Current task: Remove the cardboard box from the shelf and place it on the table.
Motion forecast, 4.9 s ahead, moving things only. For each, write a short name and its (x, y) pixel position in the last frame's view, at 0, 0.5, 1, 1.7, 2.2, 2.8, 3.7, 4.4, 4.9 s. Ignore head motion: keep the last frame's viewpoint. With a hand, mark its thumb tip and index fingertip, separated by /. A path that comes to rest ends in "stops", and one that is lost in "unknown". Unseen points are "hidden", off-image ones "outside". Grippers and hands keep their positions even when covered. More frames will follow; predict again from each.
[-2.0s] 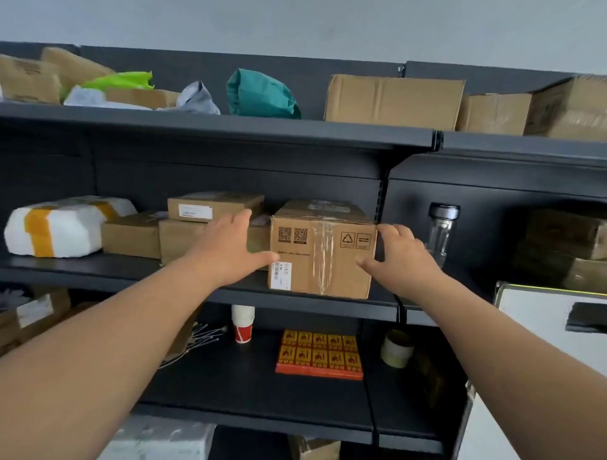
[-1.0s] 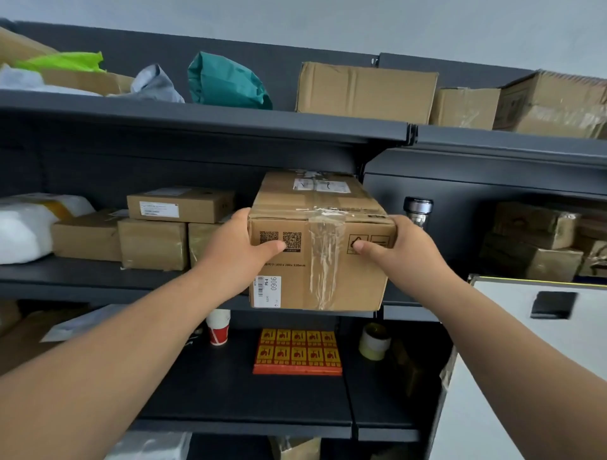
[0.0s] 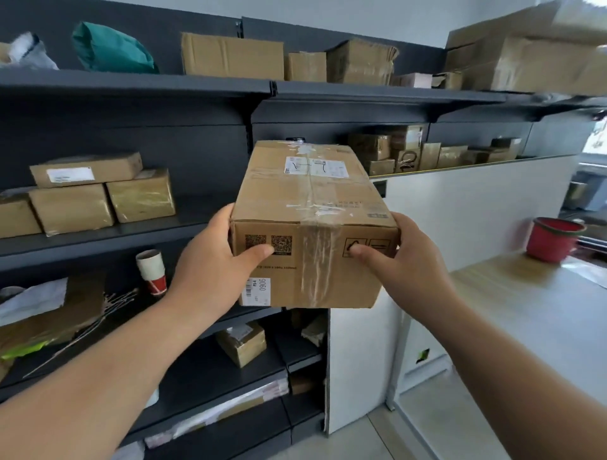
large taped cardboard box with QR codes: (313, 228) (481, 248) (537, 283) (511, 276) (521, 263) (522, 256) stops
left hand: (270, 241)/(251, 201) (459, 248)/(448, 219) (518, 268)/(512, 250) (493, 255)/(491, 245) (497, 253)/(496, 246) (500, 246)/(489, 230) (415, 225)/(407, 202) (257, 236)/(229, 202) (172, 200)/(136, 174)
right hand: (354, 245)/(371, 213) (539, 267)/(551, 243) (588, 289)/(599, 277) (535, 271)/(547, 267) (533, 267)/(546, 265) (525, 247)/(539, 244) (430, 232)/(427, 217) (297, 223)/(288, 201) (215, 192)/(209, 174)

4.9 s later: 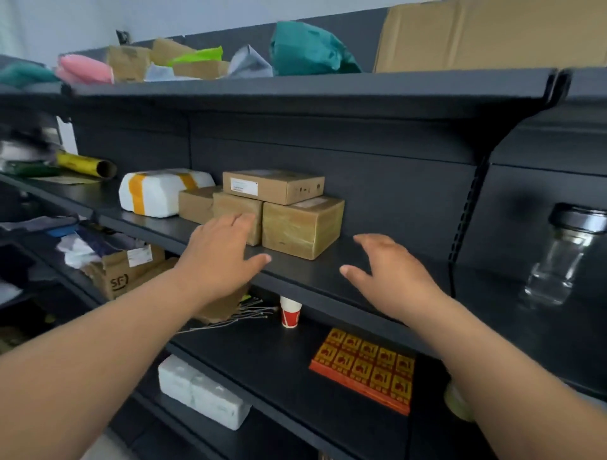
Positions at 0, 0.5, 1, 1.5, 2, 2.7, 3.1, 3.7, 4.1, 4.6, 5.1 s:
flat cardboard box with Huawei logo: (273, 186) (273, 186) (268, 182) (324, 196) outside hidden hidden hidden hidden hidden hidden
left hand: (274, 252)/(255, 205) (240, 188)/(224, 166) (244, 180)/(243, 173) (281, 198)/(281, 170) outside/(561, 449) unknown
right hand: (339, 262)/(353, 229) (285, 201)/(303, 187) (270, 189)/(296, 186) (340, 196)/(372, 194) unknown

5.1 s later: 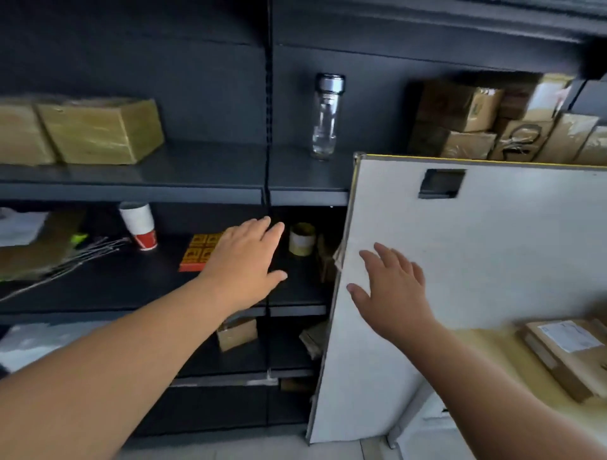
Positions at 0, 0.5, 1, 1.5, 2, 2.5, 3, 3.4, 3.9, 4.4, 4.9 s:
small cardboard box with yellowish tape: (102, 131) (102, 131) (102, 131) (121, 137) (147, 131) (257, 145) (488, 307) (542, 398) (524, 350) (513, 352) (513, 350)
left hand: (291, 267)/(284, 213) (89, 220)/(50, 159) (71, 141)/(30, 104) (62, 125)/(27, 96) (57, 100)/(79, 103) (166, 146)/(180, 122) (440, 290)/(460, 271) (518, 358)/(530, 349) (502, 322)/(509, 314) (484, 329)/(494, 322) (489, 331)/(484, 299)
right hand: (350, 279)/(362, 245) (167, 210)/(182, 172) (116, 131)/(137, 103) (120, 124)/(115, 99) (125, 129)/(124, 109) (219, 189)/(265, 137) (498, 371)/(558, 326) (569, 438)/outside (527, 362)/(552, 356) (511, 362)/(539, 357) (520, 356)/(554, 344)

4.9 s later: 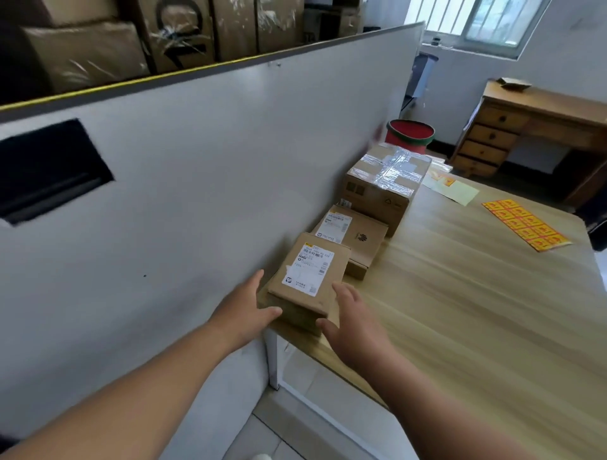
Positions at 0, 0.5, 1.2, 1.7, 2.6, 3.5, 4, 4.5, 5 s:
small cardboard box with label and handwriting: hidden hidden hidden hidden hidden hidden hidden outside (424, 249)
left hand: (280, 308)/(260, 266) outside/(56, 451) unknown
right hand: (317, 316)/(333, 276) outside/(238, 399) unknown

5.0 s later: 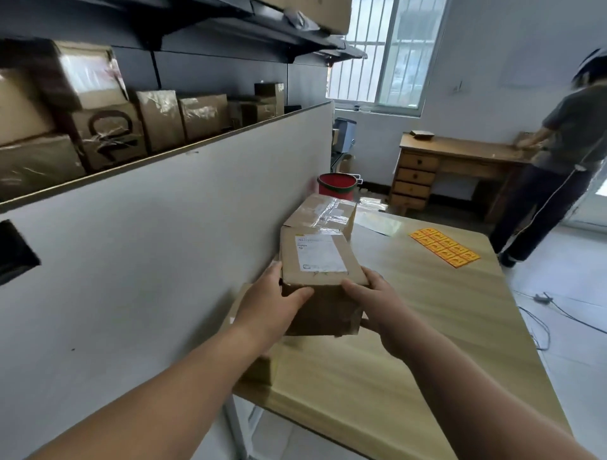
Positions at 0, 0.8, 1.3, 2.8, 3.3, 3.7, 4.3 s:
small cardboard box with label and handwriting: (321, 281) (302, 251) (298, 255) stops
left hand: (312, 286)/(299, 261) (305, 257)/(299, 250) (306, 265)/(288, 250) unknown
right hand: (343, 280)/(350, 264) (324, 246)/(321, 237) (321, 244)/(323, 230) unknown

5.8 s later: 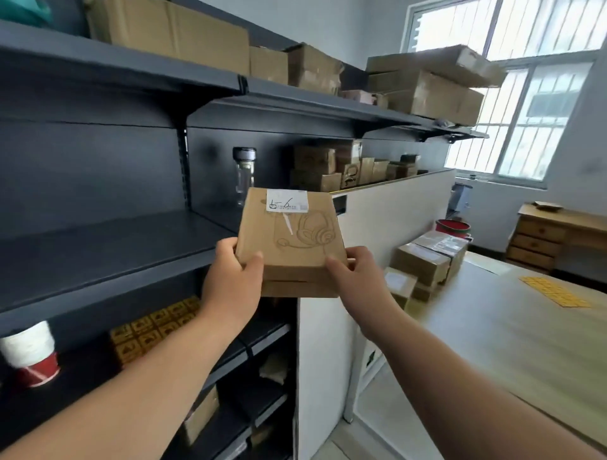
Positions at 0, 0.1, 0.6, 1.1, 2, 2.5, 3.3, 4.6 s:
cardboard box with headset drawing: (290, 242) (331, 251) (392, 266) (401, 259) (405, 259) (410, 245) hidden hidden
left hand: (255, 248)/(246, 235) (296, 252)/(287, 241) (368, 255)/(361, 251) (382, 252)/(378, 250) (386, 262)/(372, 256) (375, 246)/(363, 228) (102, 345)/(48, 297) unknown
right hand: (330, 252)/(337, 249) (366, 260)/(372, 258) (418, 273)/(423, 277) (419, 267)/(425, 272) (416, 266)/(420, 270) (384, 249)/(387, 237) (144, 332)/(135, 291) outside

